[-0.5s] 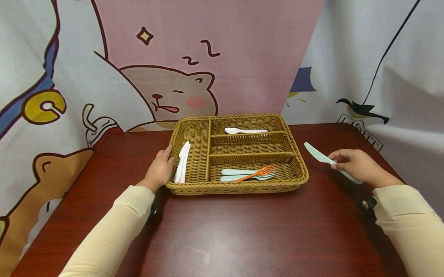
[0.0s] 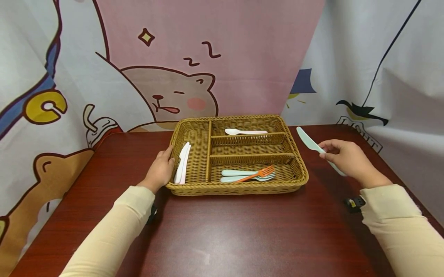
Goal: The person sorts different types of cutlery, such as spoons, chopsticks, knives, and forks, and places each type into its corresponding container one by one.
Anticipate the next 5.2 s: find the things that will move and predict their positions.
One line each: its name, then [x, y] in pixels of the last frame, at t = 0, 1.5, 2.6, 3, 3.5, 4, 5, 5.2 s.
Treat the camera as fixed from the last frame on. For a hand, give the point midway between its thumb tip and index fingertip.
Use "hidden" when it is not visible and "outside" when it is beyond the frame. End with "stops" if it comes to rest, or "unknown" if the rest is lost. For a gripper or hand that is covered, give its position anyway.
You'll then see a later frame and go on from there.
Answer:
mint green plastic knife: [321, 151] [246, 142] [208, 149] [197, 151] [189, 155] [186, 156] [182, 161] [185, 164]
right hand: [325, 152] [249, 142] [211, 146] [200, 148] [193, 151] [191, 151] [189, 158] [188, 159]

